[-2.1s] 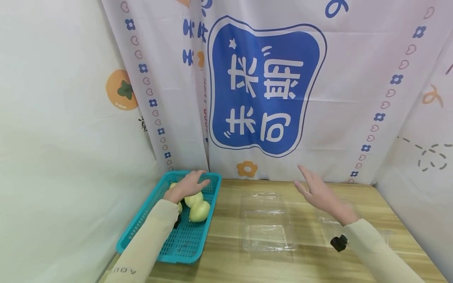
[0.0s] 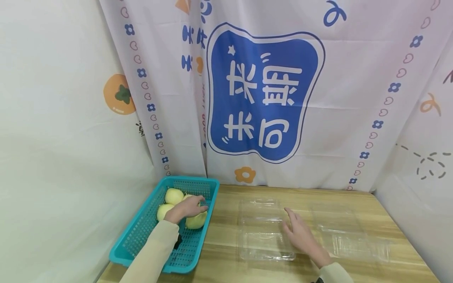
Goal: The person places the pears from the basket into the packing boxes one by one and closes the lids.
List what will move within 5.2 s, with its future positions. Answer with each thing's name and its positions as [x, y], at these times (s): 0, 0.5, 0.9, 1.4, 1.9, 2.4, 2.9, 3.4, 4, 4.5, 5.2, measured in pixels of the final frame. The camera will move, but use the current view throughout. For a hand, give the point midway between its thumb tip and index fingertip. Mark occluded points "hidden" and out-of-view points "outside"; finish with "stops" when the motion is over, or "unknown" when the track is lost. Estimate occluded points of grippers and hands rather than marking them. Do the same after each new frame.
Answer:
pale yellow pear: [196, 219] [196, 219] [196, 219] [196, 219] [197, 218] [196, 217] [190, 214] [188, 205] [197, 198] [206, 196] [222, 193]
left hand: [201, 205] [200, 209] [200, 212] [200, 216] [200, 217] [200, 216] [197, 210] [193, 195] [201, 190] [209, 189] [223, 185]

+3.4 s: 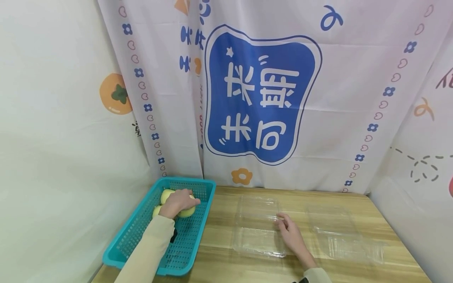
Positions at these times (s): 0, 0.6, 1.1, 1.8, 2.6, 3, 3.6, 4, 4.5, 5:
pale yellow pear: [185, 206] [194, 199] [203, 197] [219, 194] [231, 201] [238, 205] [245, 212] [249, 215] [256, 221] [260, 224]
left hand: [190, 196] [198, 191] [206, 191] [220, 186] [232, 191] [239, 195] [247, 203] [251, 206] [257, 211] [261, 215]

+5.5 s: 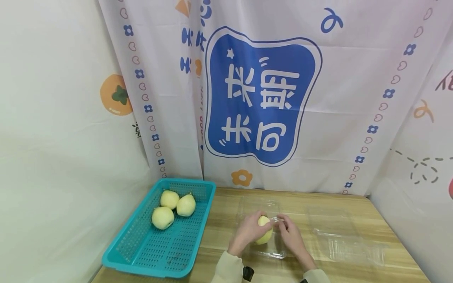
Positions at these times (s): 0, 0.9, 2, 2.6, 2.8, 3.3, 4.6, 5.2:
pale yellow pear: [263, 230] [269, 237] [270, 239] [267, 235] stops
left hand: [265, 220] [271, 226] [267, 220] [261, 216] [261, 215] [263, 208] [245, 189] [232, 185]

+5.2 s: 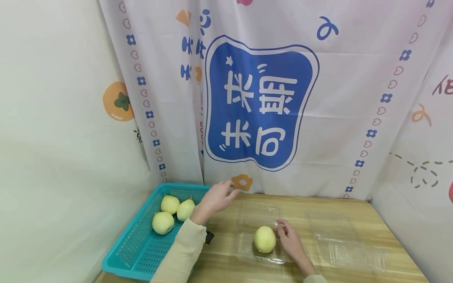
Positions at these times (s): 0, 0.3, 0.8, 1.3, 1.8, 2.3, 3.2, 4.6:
left hand: [231, 189] [223, 189] [212, 188] [201, 188] [191, 190] [183, 195] [174, 199] [165, 206]

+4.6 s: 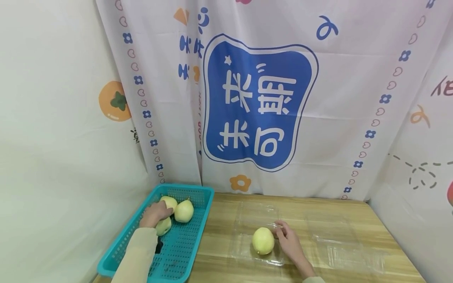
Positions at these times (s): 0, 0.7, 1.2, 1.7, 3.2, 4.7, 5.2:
pale yellow pear: [161, 224] [161, 224] [162, 225] [162, 226] [165, 226] [165, 219] [167, 210]
left hand: [162, 208] [162, 211] [163, 213] [163, 210] [169, 224] [168, 212] [174, 200]

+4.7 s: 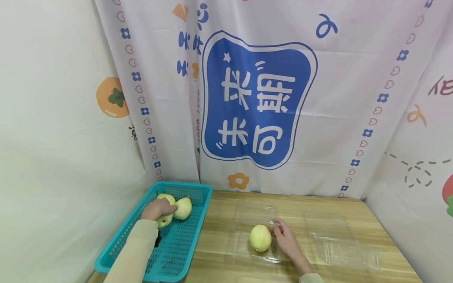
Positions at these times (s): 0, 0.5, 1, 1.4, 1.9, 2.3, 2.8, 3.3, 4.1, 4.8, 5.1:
pale yellow pear: [163, 216] [166, 208] [175, 201] [181, 199] [187, 199] [194, 199] [200, 201] [208, 204] [223, 214] [232, 221] [234, 223]
left hand: [167, 209] [172, 197] [179, 190] [185, 188] [190, 187] [196, 186] [204, 189] [210, 191] [225, 201] [234, 208] [236, 211]

